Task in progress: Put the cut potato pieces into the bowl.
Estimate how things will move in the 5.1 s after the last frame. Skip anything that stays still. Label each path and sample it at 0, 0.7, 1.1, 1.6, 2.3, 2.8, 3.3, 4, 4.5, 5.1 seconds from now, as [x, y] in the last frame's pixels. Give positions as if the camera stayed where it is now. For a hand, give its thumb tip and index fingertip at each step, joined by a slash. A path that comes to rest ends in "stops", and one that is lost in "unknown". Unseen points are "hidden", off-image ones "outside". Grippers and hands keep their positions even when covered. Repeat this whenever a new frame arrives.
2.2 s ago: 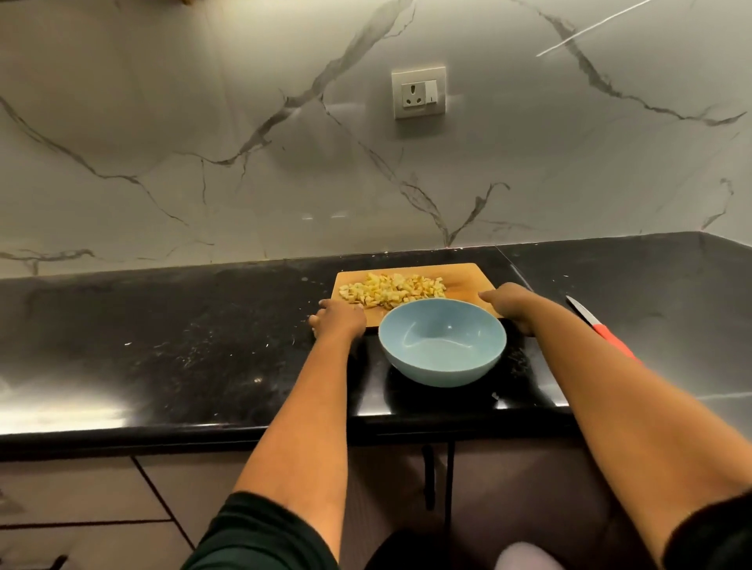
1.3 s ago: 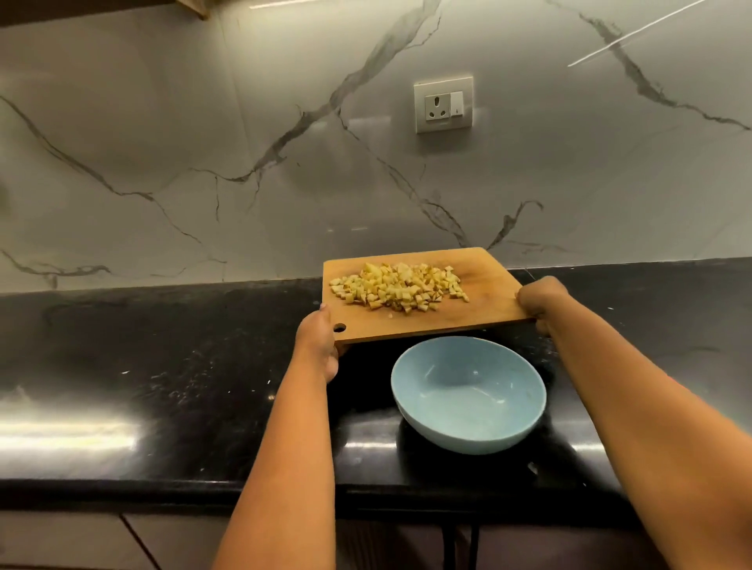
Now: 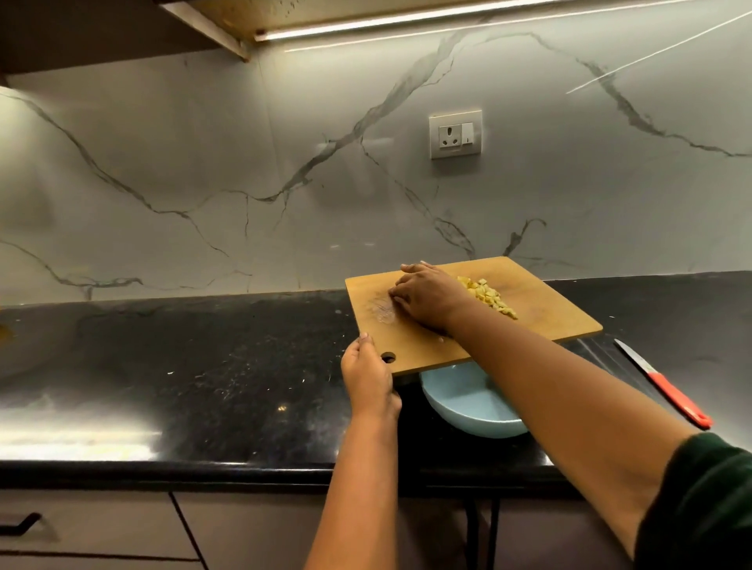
wooden cutting board: [465, 311] [449, 322] [457, 322] stops
pile of diced potato pieces: [479, 296] [452, 312] [456, 313] [450, 313] [453, 317] [456, 320] [458, 307] [451, 307] [455, 313] [452, 307]
left hand: [365, 334]/[385, 334] [358, 344]/[373, 340] [364, 347]/[380, 343] [362, 353]/[379, 353] [358, 350]/[372, 345] stops
right hand: [391, 293]/[385, 289] [478, 280]/[501, 291] [518, 324]/[513, 318] [458, 350]/[454, 323] [497, 322]/[497, 297] [481, 360]/[475, 355] [427, 338]/[403, 334] [447, 337]/[474, 320] [486, 356]/[478, 357] [432, 343]/[475, 326]

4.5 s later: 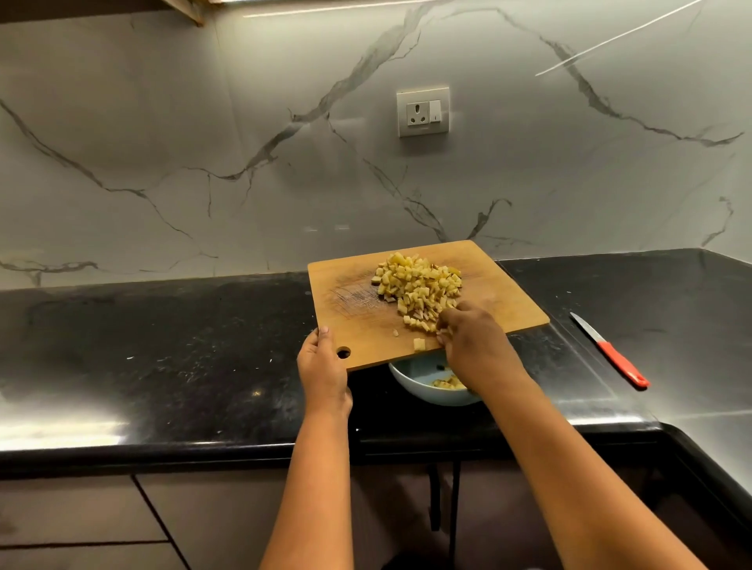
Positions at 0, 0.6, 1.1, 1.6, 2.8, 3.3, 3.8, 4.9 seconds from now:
pile of diced potato pieces: [418, 289] [415, 283] [417, 284] [416, 274] [409, 280] stops
right hand: [448, 330]/[440, 330] [395, 318]/[438, 302] [444, 337]/[430, 334] [390, 307]/[377, 289] [409, 306]/[440, 263] [445, 340]/[437, 319] [443, 348]/[445, 336] [451, 320]/[448, 303]

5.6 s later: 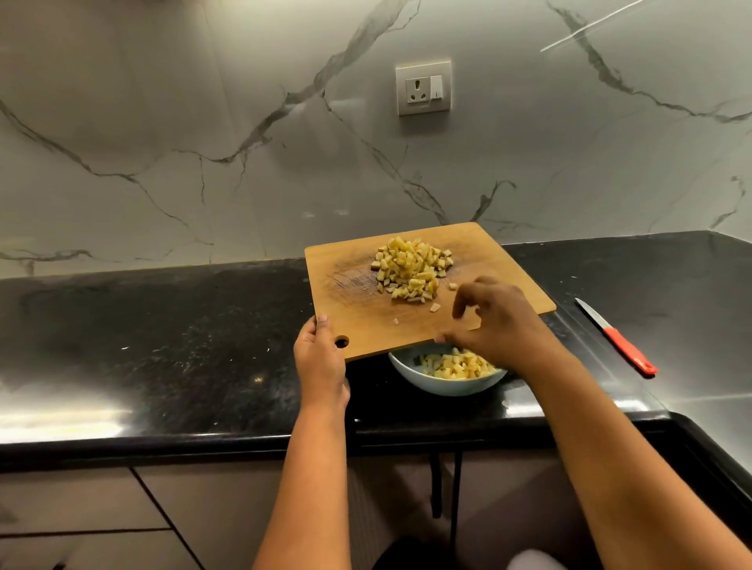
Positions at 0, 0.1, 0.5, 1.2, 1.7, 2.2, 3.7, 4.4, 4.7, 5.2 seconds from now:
right hand: [438, 339]/[452, 319] [419, 309]/[430, 275] [411, 301]/[400, 300] [433, 319]/[417, 307] [446, 334]/[444, 323] [416, 266]/[419, 244] [448, 290]/[430, 280] [384, 310]/[371, 295] [432, 342]/[422, 341] [446, 310]/[429, 313]

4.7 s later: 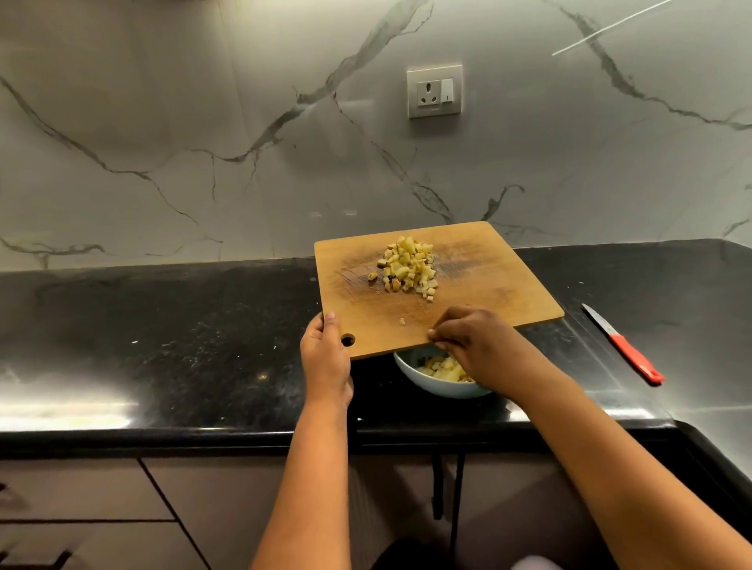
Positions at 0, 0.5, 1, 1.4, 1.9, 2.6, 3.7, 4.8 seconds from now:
pile of diced potato pieces: [407, 267] [407, 266] [404, 264] [460, 364] [458, 364] [457, 366] [442, 368] [459, 365]
right hand: [437, 344]/[427, 342] [452, 312]/[435, 314] [423, 301]/[402, 294] [474, 343]/[450, 346] [395, 296]/[373, 290] [448, 334]/[440, 333] [445, 342]/[419, 327] [451, 342]/[442, 329]

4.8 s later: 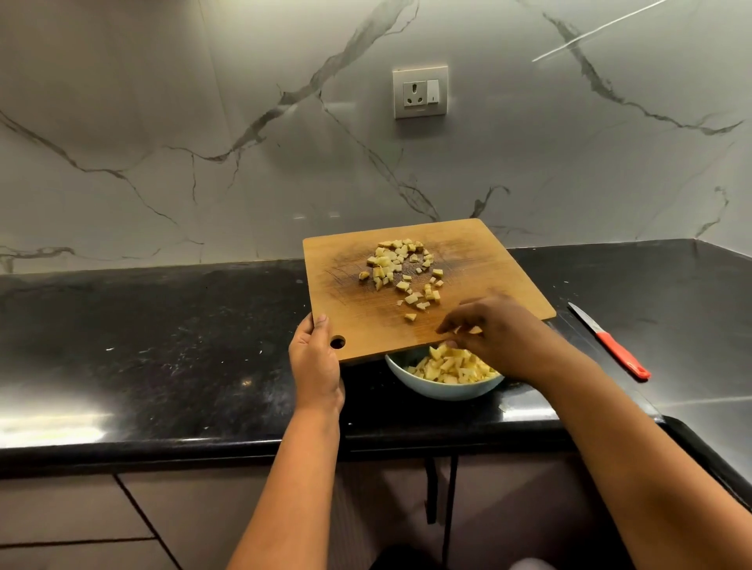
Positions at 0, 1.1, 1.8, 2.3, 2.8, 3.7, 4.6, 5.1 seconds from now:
pile of diced potato pieces: [452, 365] [449, 366] [452, 367] [429, 367] [451, 365] [438, 367] [440, 366] [447, 367]
right hand: [444, 343]/[434, 330] [473, 330]/[438, 329] [431, 253]/[412, 232] [420, 333]/[407, 315] [436, 277]/[435, 259] [460, 358]/[431, 354] [471, 351]/[440, 352] [404, 280]/[375, 265]

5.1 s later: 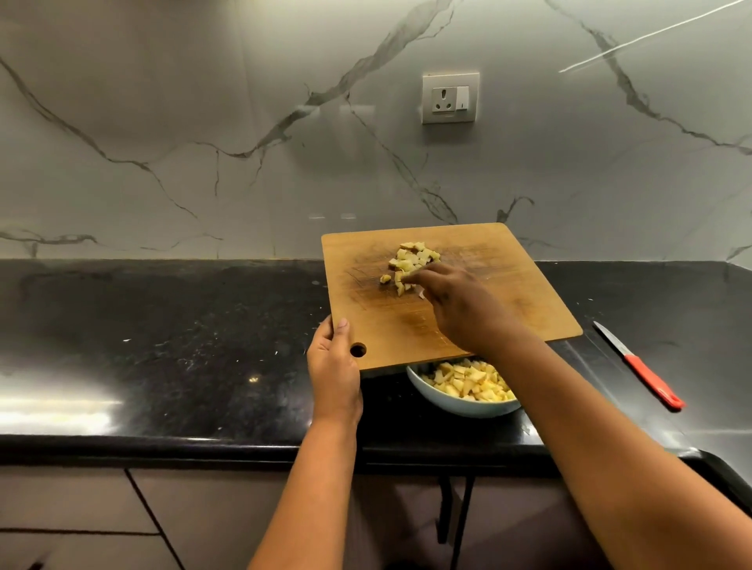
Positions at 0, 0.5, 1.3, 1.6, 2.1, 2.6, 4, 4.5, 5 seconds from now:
right hand: [429, 289]/[400, 272] [432, 329]/[402, 318] [477, 297]/[445, 285] [384, 280]/[419, 248] [439, 335]/[430, 329] [490, 373]/[489, 367] [383, 275]/[380, 263] [448, 355]/[426, 338] [467, 356]/[469, 335]

